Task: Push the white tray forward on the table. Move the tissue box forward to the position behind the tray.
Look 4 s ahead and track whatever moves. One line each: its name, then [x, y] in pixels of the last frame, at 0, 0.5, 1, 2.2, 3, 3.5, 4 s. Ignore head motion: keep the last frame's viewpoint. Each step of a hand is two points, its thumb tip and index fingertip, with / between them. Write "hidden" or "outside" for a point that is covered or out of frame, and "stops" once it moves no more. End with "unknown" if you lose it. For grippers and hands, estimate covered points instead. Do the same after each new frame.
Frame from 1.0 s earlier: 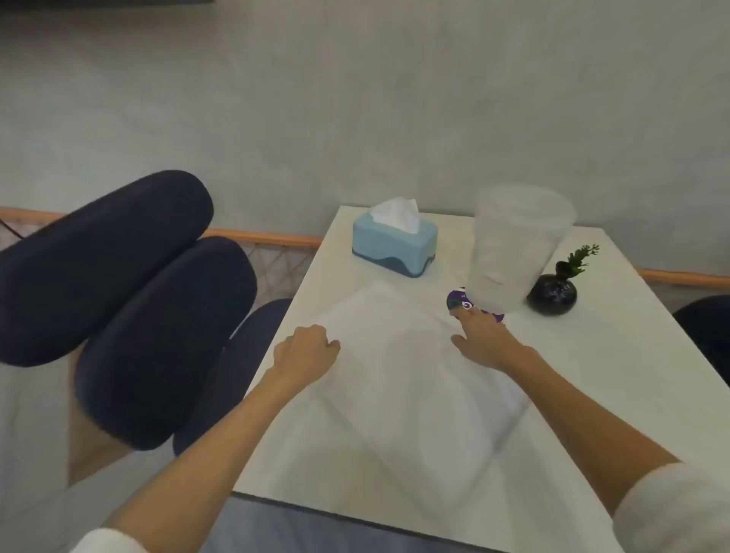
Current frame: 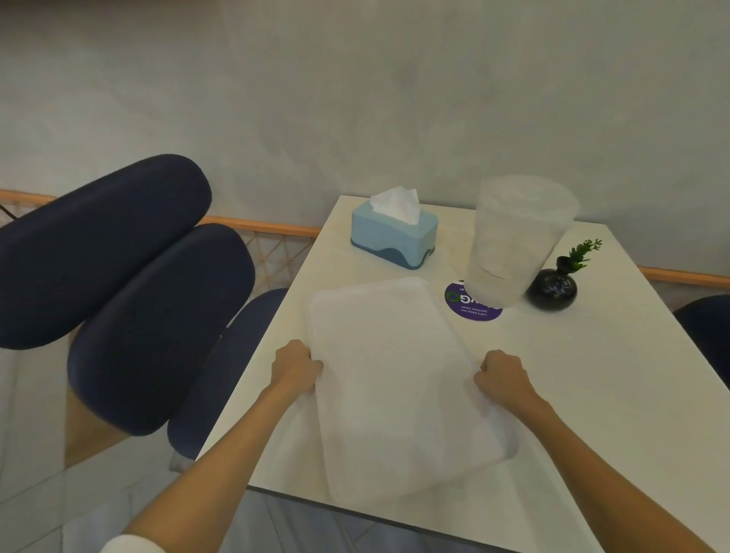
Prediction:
white plastic tray: [399, 385] [358, 359] [361, 353] [357, 380] stops
blue tissue box: [394, 233] [394, 233] [394, 233] [390, 227] [380, 201] stops
left hand: [317, 364]/[311, 365] [263, 354]/[276, 349] [267, 341]/[272, 329] [358, 206]/[353, 213] [352, 190]/[350, 192] [351, 190]/[349, 192] [353, 188]/[342, 190]
right hand: [479, 373]/[484, 375] [423, 375]/[431, 369] [410, 372]/[419, 365] [419, 224]/[425, 229] [404, 193]/[412, 192] [404, 192]/[411, 191] [408, 189]/[416, 184]

